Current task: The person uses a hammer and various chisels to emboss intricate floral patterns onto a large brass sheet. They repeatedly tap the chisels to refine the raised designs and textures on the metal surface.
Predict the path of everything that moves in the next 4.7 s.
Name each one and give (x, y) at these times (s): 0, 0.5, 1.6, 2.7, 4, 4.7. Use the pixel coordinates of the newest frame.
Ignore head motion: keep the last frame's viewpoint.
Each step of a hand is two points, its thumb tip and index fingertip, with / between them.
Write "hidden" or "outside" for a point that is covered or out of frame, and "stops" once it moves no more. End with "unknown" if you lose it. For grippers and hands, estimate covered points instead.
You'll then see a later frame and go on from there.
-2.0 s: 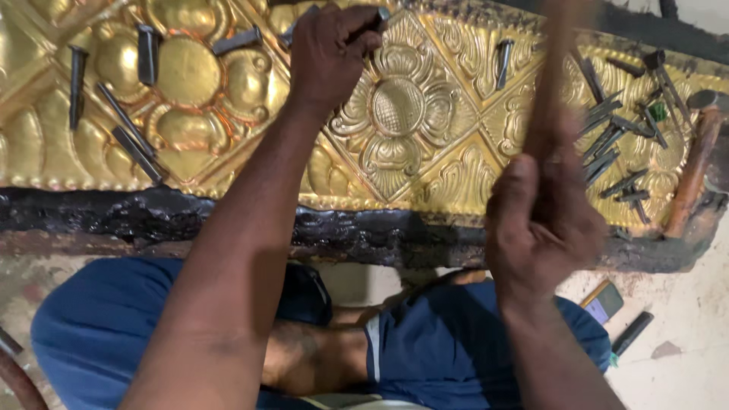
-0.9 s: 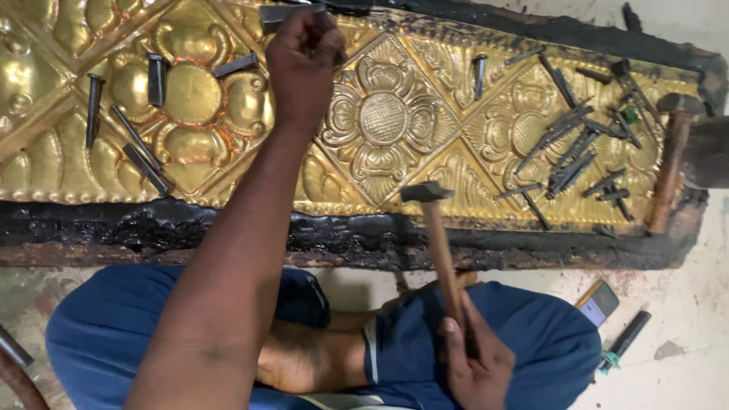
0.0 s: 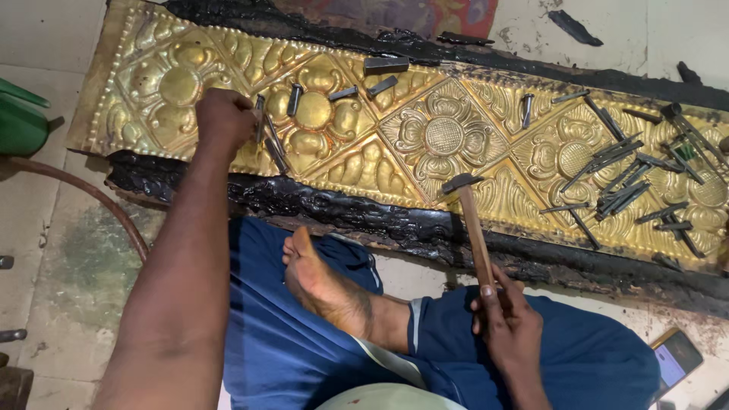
small hammer with light wooden handle: (476, 241) (466, 242) (450, 245) (450, 245) (468, 253) (485, 210)
thick flat steel chisel: (259, 117) hidden hidden (241, 122) stops
tapered steel chisel with flared head: (262, 100) (274, 96) hidden hidden (229, 109) (229, 109)
slender dark steel chisel: (661, 213) (661, 213) (661, 213) (643, 187) (385, 160) (389, 77)
left hand: (256, 113)/(253, 106) (278, 93)/(279, 87) (374, 149)/(364, 144) (377, 157)/(371, 152) (389, 162)/(388, 156) (400, 92)/(398, 89)
right hand: (487, 289)/(491, 267) (477, 278)/(476, 257) (640, 207)/(636, 220) (620, 196)/(633, 199) (468, 270)/(486, 233) (477, 242)/(483, 229)

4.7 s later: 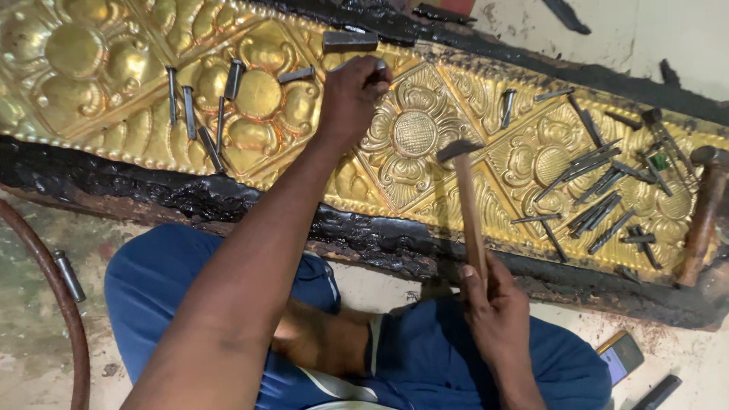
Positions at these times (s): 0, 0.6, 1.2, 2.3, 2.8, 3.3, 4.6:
small hammer with light wooden handle: (470, 222) (574, 103) (439, 130) (451, 127) (529, 145) (660, 175) (516, 99)
slender dark steel chisel: (377, 71) (382, 78) (384, 77) (405, 82) (402, 74) (409, 81) (387, 65)
left hand: (386, 83)/(384, 80) (375, 86)/(391, 80) (381, 84)/(390, 73) (399, 81)/(404, 83) (406, 82)/(408, 84) (406, 87)/(412, 89) (382, 73)/(386, 70)
right hand: (466, 267)/(470, 249) (538, 200)/(580, 162) (468, 198)/(476, 142) (459, 179)/(473, 137) (683, 248)/(622, 232) (609, 202)/(671, 174) (501, 188)/(526, 147)

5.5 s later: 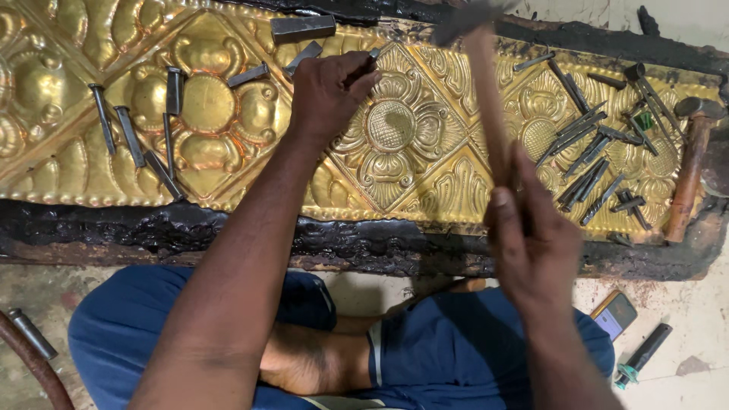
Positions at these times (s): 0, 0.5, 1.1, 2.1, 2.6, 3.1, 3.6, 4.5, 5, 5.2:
small hammer with light wooden handle: (492, 120) (694, 174) (508, 150) (450, 281) (459, 295) (457, 288) (447, 281) (431, 221) (420, 179) (612, 166)
slender dark steel chisel: (364, 64) (368, 67) (368, 71) (273, 138) (304, 155) (291, 118) stops
short square steel punch: (247, 75) (247, 75) (247, 75) (247, 75) (247, 75) (290, 89) (328, 102) (360, 127) (353, 127) (356, 132)
left hand: (379, 77)/(372, 61) (378, 81)/(372, 65) (377, 84)/(369, 67) (281, 136)/(271, 121) (310, 171)/(295, 148) (270, 91)/(290, 59) (337, 113)/(333, 103) (358, 126)/(358, 102) (346, 129)/(350, 101) (343, 129)/(347, 105)
right hand: (504, 191)/(521, 148) (636, 187)/(602, 195) (513, 161)/(558, 109) (458, 318)/(456, 279) (470, 332)/(468, 291) (461, 320)/(463, 279) (452, 307)/(445, 278) (482, 244)/(486, 199) (493, 238)/(490, 192) (525, 251)/(546, 203)

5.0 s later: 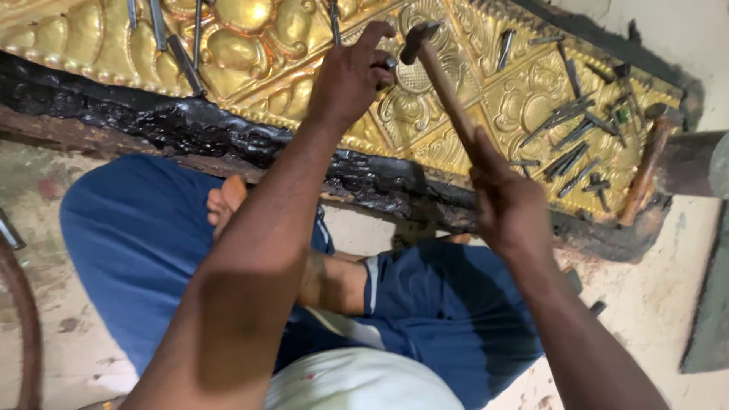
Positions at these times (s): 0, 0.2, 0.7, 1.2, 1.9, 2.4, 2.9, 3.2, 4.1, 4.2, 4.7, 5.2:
small hammer with light wooden handle: (453, 112) (646, 89) (446, 106) (475, 102) (433, 105) (472, 83) (567, 102) (552, 88) (600, 140) (584, 140) (533, 135) (644, 160)
short square steel punch: (385, 64) (386, 70) (379, 66) (362, 64) (358, 75) (369, 78) (370, 75) (378, 61) (390, 36) (416, 68) (418, 80) (415, 77)
left hand: (382, 61)/(396, 30) (378, 61)/(390, 35) (375, 65)/(386, 38) (364, 68)/(362, 36) (363, 75)/(355, 41) (359, 69)/(357, 34) (365, 75)/(369, 33) (374, 71)/(376, 30) (396, 50)/(405, 33) (418, 76)/(433, 59) (423, 85)/(428, 74) (421, 88)/(423, 80)
right hand: (509, 173)/(515, 130) (549, 172)/(580, 124) (510, 174)/(508, 130) (491, 174)/(498, 132) (460, 164)/(455, 111) (496, 160)/(499, 123) (514, 166)/(540, 117) (519, 156)/(550, 122) (554, 197)/(553, 180) (540, 191)/(534, 180) (532, 177)/(519, 186) (570, 181)/(543, 184)

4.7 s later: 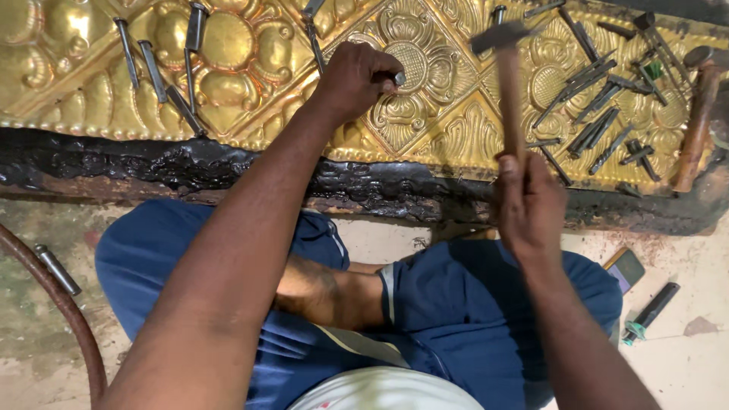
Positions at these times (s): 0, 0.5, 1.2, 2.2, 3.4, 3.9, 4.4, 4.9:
small hammer with light wooden handle: (511, 114) (641, 119) (621, 119) (494, 133) (624, 185) (520, 212) (528, 184) (528, 177)
short square steel punch: (394, 79) (390, 77) (390, 77) (385, 78) (410, 339) (393, 246) (405, 235) (419, 222)
left hand: (398, 83)/(400, 71) (395, 87)/(396, 79) (395, 89)/(394, 78) (377, 81)/(385, 80) (417, 345)/(386, 336) (390, 261)/(388, 254) (389, 256)/(385, 256) (423, 232)/(427, 214)
right hand: (515, 159)/(508, 170) (560, 157)/(534, 164) (524, 171)/(501, 178) (480, 173)/(483, 173) (596, 222)/(567, 238) (516, 220)/(504, 237) (524, 197)/(508, 217) (525, 191)/(510, 211)

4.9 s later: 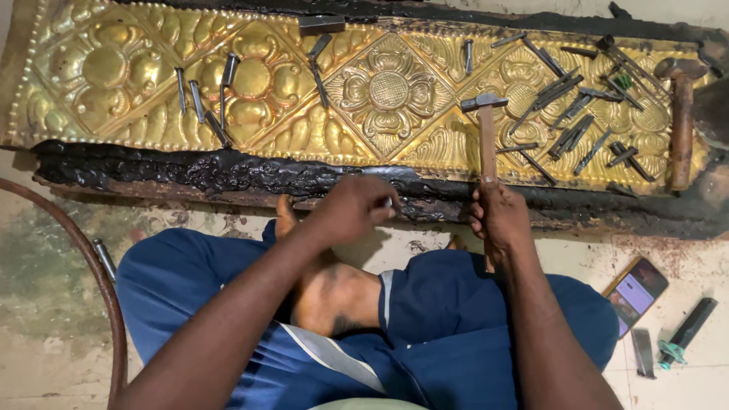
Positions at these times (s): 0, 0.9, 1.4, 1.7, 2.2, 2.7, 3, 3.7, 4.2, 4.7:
small hammer with light wooden handle: (489, 165) (437, 154) (431, 133) (420, 142) (537, 168) (446, 170) (476, 168) (520, 123) (424, 140) (427, 160)
short square steel punch: (388, 204) (375, 103) (368, 104) (367, 102) (374, 101) (365, 106) (364, 107) (378, 105) (367, 107) (374, 109)
left hand: (392, 212)/(396, 198) (377, 107)/(379, 100) (375, 103)/(374, 98) (372, 104)/(374, 98) (364, 109)/(369, 100) (362, 110)/(365, 99) (359, 117)/(359, 105) (374, 107)/(376, 102) (374, 104)/(374, 95) (369, 111)/(374, 102)
right hand: (488, 178)/(478, 198) (433, 184)/(444, 188) (438, 166)/(439, 174) (437, 176)/(443, 183) (441, 189)/(441, 200) (419, 184)/(422, 189) (432, 189)/(442, 170) (471, 166)/(466, 167) (439, 179)/(442, 176) (440, 182)/(451, 186)

